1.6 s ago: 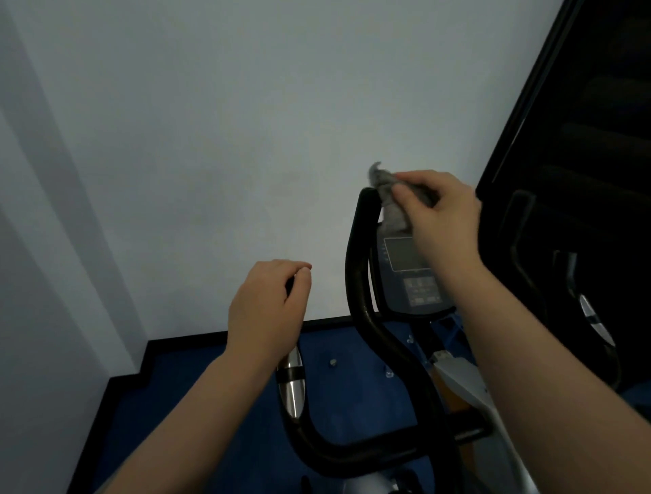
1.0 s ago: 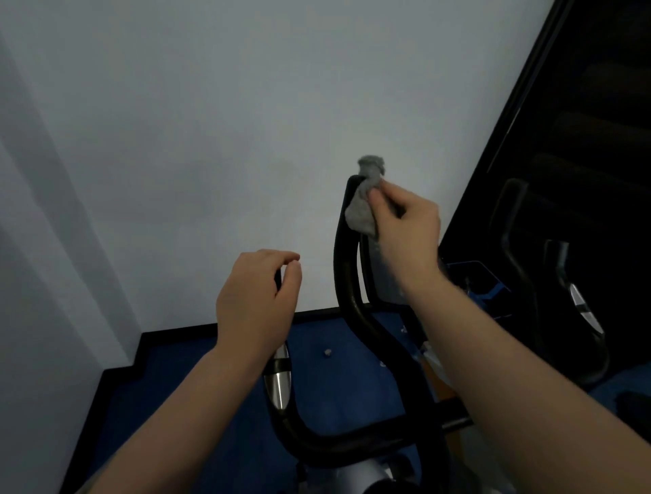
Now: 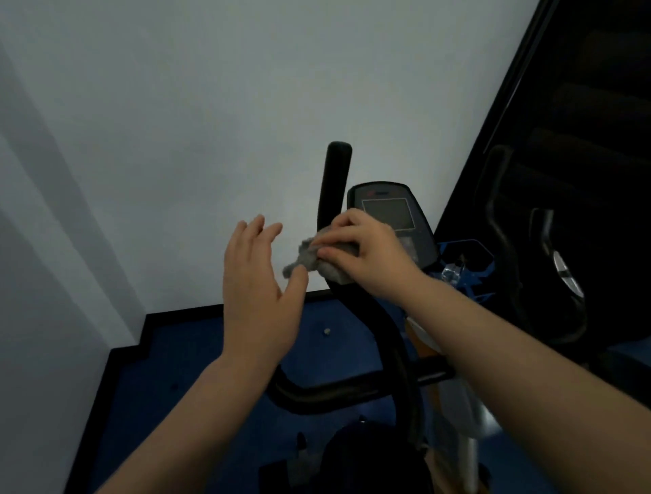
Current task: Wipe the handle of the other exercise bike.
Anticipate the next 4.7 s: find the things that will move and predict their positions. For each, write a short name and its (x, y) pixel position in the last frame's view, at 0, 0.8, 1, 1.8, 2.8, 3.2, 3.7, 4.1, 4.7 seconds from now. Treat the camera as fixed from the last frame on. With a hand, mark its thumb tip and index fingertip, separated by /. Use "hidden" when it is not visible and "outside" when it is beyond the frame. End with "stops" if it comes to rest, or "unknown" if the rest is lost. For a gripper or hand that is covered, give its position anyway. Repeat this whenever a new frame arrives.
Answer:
gray cleaning rag: (320, 260) (421, 352) (425, 353) (438, 346) (310, 380) (275, 376) (257, 291) (251, 254) (240, 234)
left hand: (300, 260)/(282, 223) (387, 397)/(367, 358) (387, 399)/(369, 370) (387, 397)/(370, 369) (269, 390)/(267, 350) (241, 355)/(244, 317) (232, 309)/(243, 278) (227, 280)/(238, 248) (210, 288)/(216, 259)
right hand: (319, 250)/(315, 242) (429, 340)/(423, 328) (427, 365)/(421, 366) (429, 385)/(421, 358) (314, 399)/(307, 370) (254, 373)/(278, 381) (243, 279)/(248, 292) (239, 247)/(245, 261) (243, 231)/(245, 212)

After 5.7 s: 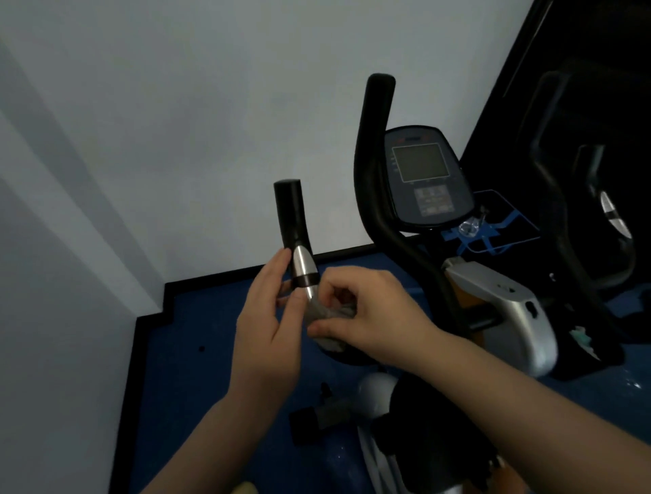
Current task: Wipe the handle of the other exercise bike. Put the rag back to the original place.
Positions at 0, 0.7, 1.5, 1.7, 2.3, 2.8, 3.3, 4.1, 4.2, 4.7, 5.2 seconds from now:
gray cleaning rag: (325, 323) (397, 339) (365, 332) (371, 352) hidden hidden hidden hidden hidden hidden outside
left hand: (298, 288)/(291, 249) (345, 329)/(320, 276) (317, 349)/(323, 296) (302, 389)/(323, 349) outside unknown
right hand: (303, 328)/(326, 308) (396, 366)/(399, 343) (345, 367)/(336, 358) (353, 405)/(341, 382) unknown

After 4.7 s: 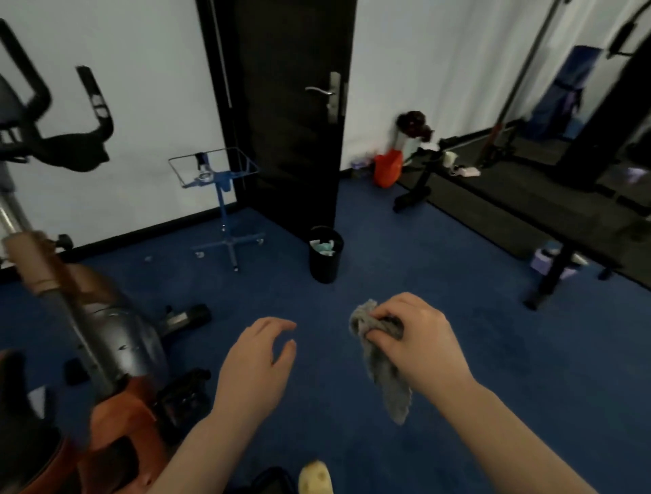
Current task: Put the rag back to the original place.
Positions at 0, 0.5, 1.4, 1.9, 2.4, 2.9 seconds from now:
gray cleaning rag: (381, 356) (358, 226) (266, 129) (240, 124) (222, 133) (222, 170)
left hand: (294, 339)/(299, 323) (293, 214)/(295, 207) (228, 131)/(225, 129) (209, 119)/(206, 117) (200, 127)/(197, 127) (192, 146)/(190, 146)
right hand: (368, 335)/(369, 327) (350, 214)/(351, 209) (261, 124)/(260, 122) (236, 120)/(236, 117) (222, 132)/(224, 130) (223, 167)/(225, 167)

